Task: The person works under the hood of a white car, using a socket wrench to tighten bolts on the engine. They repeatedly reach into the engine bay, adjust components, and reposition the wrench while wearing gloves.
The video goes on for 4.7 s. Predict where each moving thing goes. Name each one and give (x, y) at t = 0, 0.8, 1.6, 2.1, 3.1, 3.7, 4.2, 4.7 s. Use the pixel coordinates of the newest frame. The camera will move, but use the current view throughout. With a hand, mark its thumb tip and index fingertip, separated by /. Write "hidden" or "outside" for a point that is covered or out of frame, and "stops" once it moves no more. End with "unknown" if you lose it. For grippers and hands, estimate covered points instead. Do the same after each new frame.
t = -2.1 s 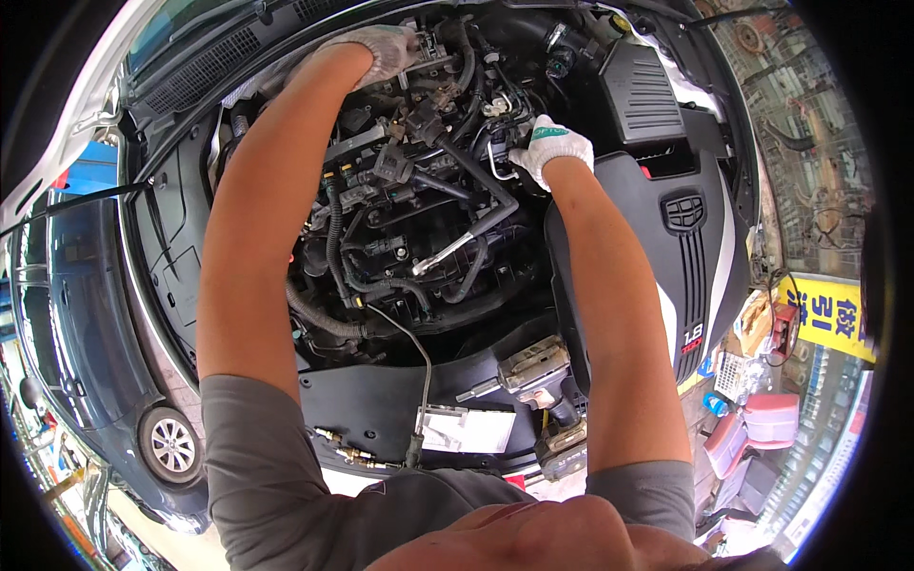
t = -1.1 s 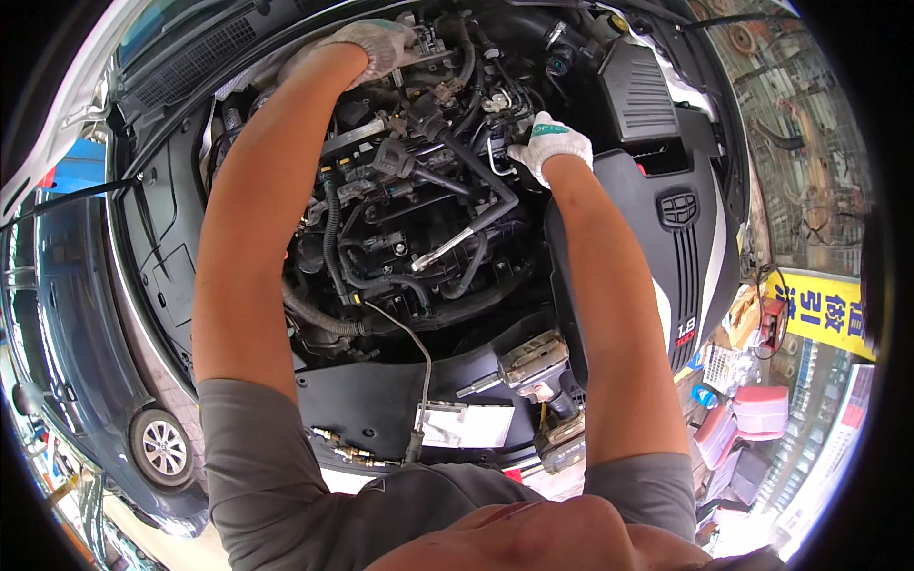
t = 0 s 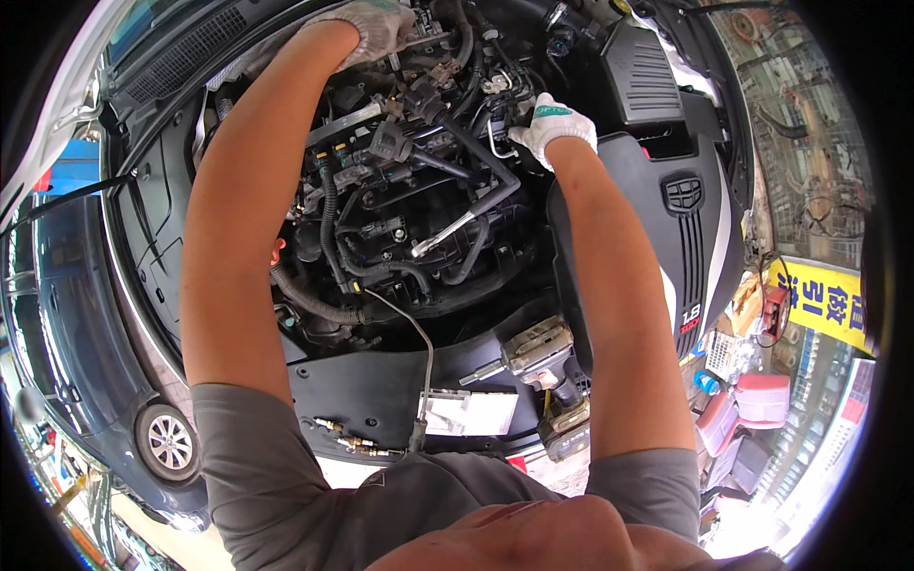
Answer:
left hand: (411, 38)/(394, 32) (407, 35)/(397, 34) (394, 40)/(404, 36) (403, 37)/(395, 27) (404, 32)/(399, 30) (404, 32)/(397, 24) (389, 39)/(377, 41) (393, 46)/(373, 51)

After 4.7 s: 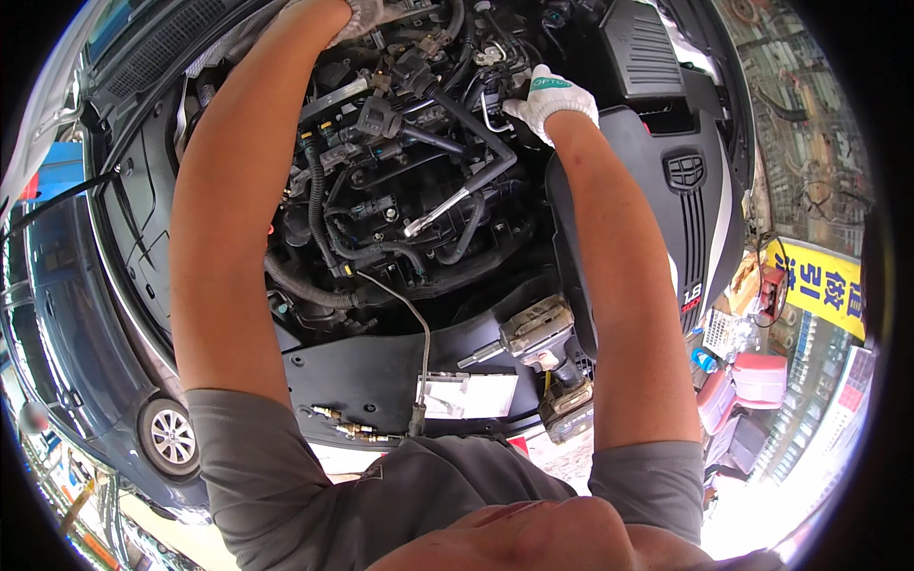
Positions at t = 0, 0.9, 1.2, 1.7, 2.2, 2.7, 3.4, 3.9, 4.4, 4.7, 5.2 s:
chrome ratchet wrench with black grip: (461, 194) (461, 194) (461, 194) (461, 194) (465, 198) outside outside outside outside outside outside
long chrome socket extension bar: hidden hidden hidden hidden (396, 5) (407, 6) (402, 10) (407, 9) (399, 6) (403, 8) (416, 8)
left hand: (379, 18)/(357, 24) outside (376, 9)/(384, 8) (406, 11)/(397, 3) (415, 19)/(400, 24) (410, 30)/(415, 22) (417, 32)/(412, 19) (405, 39)/(415, 22) (414, 30)/(411, 19) (406, 35)/(414, 21) (402, 38)/(416, 20)
right hand: (509, 103)/(538, 82) (509, 102)/(538, 84) (507, 102)/(539, 84) (513, 102)/(541, 85) (448, 224)/(437, 216) outside outside (445, 1)/outside outside outside outside

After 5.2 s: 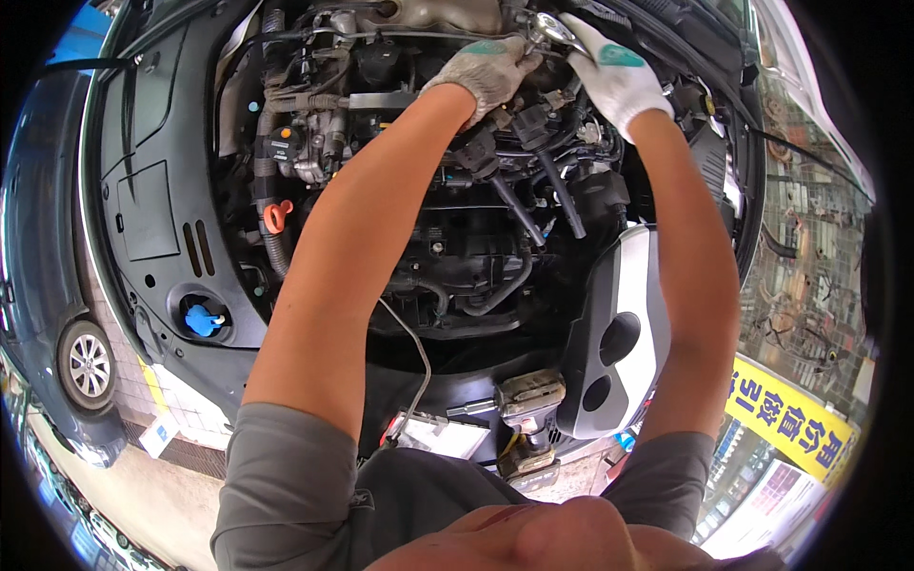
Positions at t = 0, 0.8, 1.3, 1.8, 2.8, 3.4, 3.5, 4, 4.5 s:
chrome ratchet wrench with black grip: (590, 54) (589, 57) (591, 55) (576, 56) (575, 50) (560, 59) (566, 49) (562, 49) (593, 50)
long chrome socket extension bar: (533, 44) (528, 42) (530, 36) (517, 33) (510, 34) (500, 34) (505, 31) (502, 32) (527, 38)
left hand: (505, 65)/(524, 54) (526, 53)/(509, 47) (528, 49)/(506, 48) (501, 61)/(501, 34) (498, 59)/(514, 37) (485, 59)/(509, 34) (492, 60)/(514, 36) (481, 57)/(508, 30) (502, 61)/(521, 38)
right hand: (573, 50)/(563, 17) (595, 80)/(598, 81) (602, 74)/(613, 65) (591, 78)/(607, 80) (586, 65)/(602, 61) (578, 77)/(603, 93) (588, 68)/(613, 61) (577, 68)/(597, 72) (601, 64)/(607, 69)

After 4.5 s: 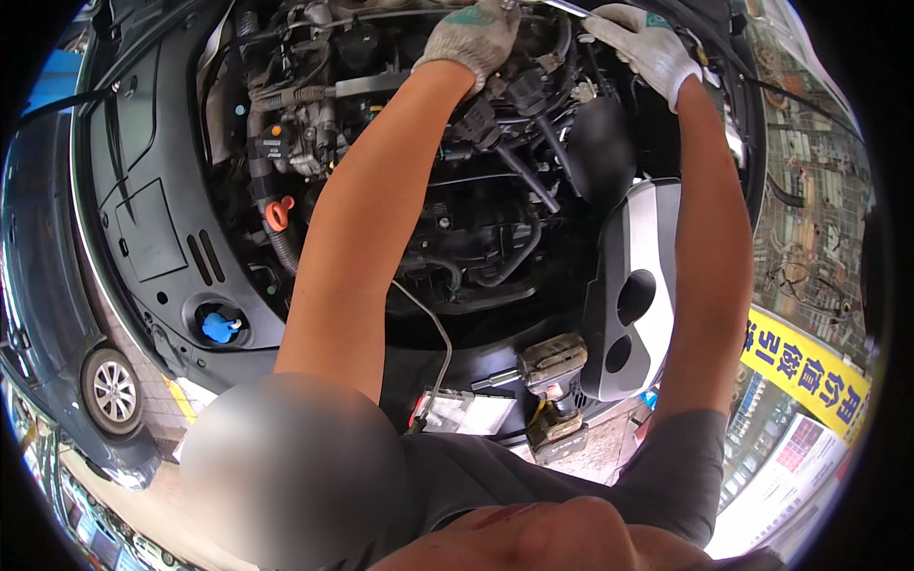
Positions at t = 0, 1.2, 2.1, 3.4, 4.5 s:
chrome ratchet wrench with black grip: (578, 11) (558, 9) (555, 24) (560, 8) outside
left hand: (487, 31)/(503, 6) outside outside outside (458, 41)/(450, 31)
right hand: (589, 25)/(594, 29) (579, 23)/(590, 20) (567, 37)/(587, 40) (579, 25)/(586, 16) outside

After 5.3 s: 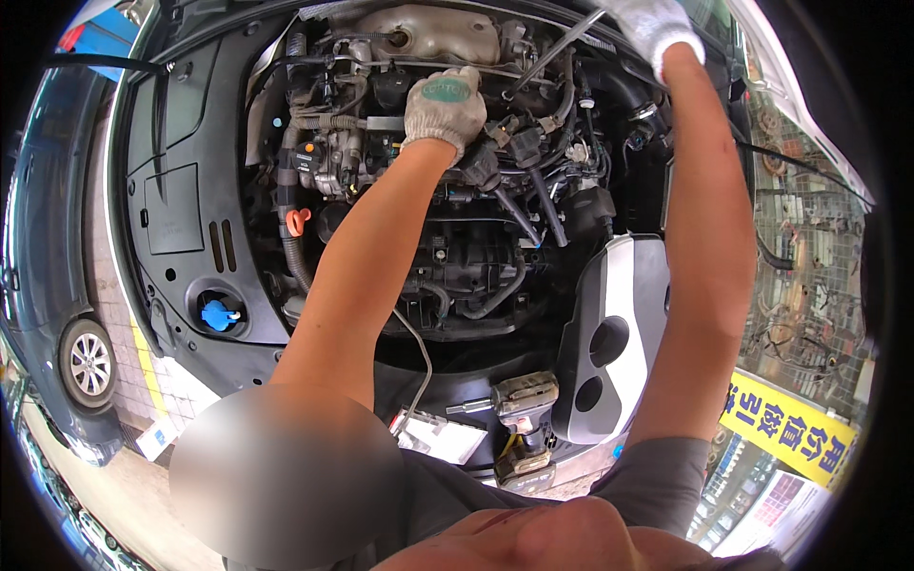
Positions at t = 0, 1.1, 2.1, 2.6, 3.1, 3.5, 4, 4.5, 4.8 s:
chrome ratchet wrench with black grip: (628, 9) hidden (540, 236) (490, 250) (496, 239) (485, 233) (513, 239) (505, 236) (508, 243)
long chrome socket extension bar: (553, 51) (591, 74) hidden hidden hidden hidden (571, 87) stops
left hand: (475, 90)/(468, 82) (467, 90)/(458, 86) (564, 76)/(569, 71) (533, 62)/(543, 62) (549, 57)/(540, 48) (568, 79)/(558, 70) (323, 295)/(302, 266) (287, 310)/(247, 294) (282, 313)/(242, 298)
right hand: outside (601, 18)/(608, 17) (514, 243)/(510, 221) (425, 256)/(445, 245) (420, 251)/(441, 242) (421, 251)/(441, 244) (433, 241)/(452, 227) (445, 238)/(457, 227) (572, 60)/(566, 45)

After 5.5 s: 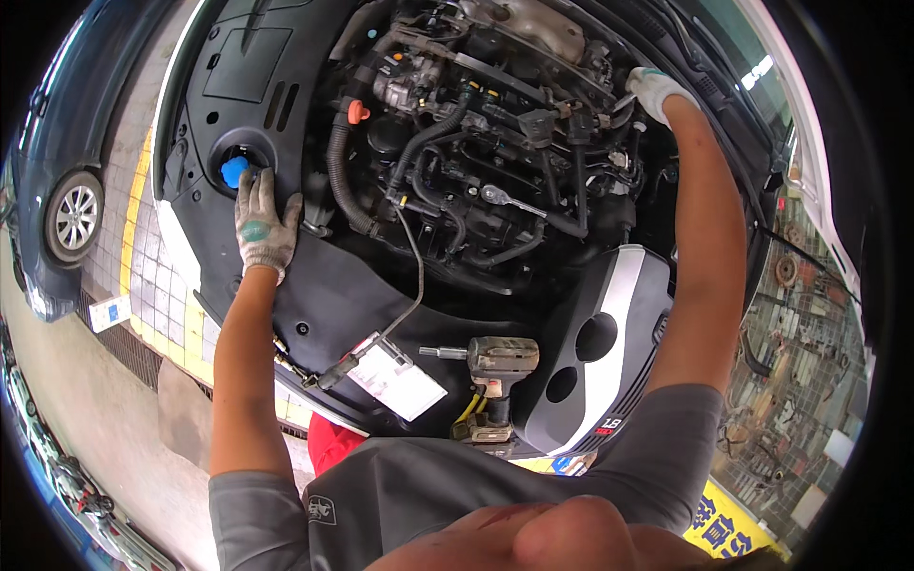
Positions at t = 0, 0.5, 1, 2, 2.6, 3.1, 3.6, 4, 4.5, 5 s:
right hand: (638, 85)/(638, 86) (637, 83)/(639, 83) (638, 80)/(639, 79) (637, 83)/(640, 85) (637, 79)/(642, 78) (639, 86)/(638, 89) (634, 82)/(643, 87) (625, 80)/(630, 84) (652, 102)/(648, 93) (639, 86)/(644, 77)

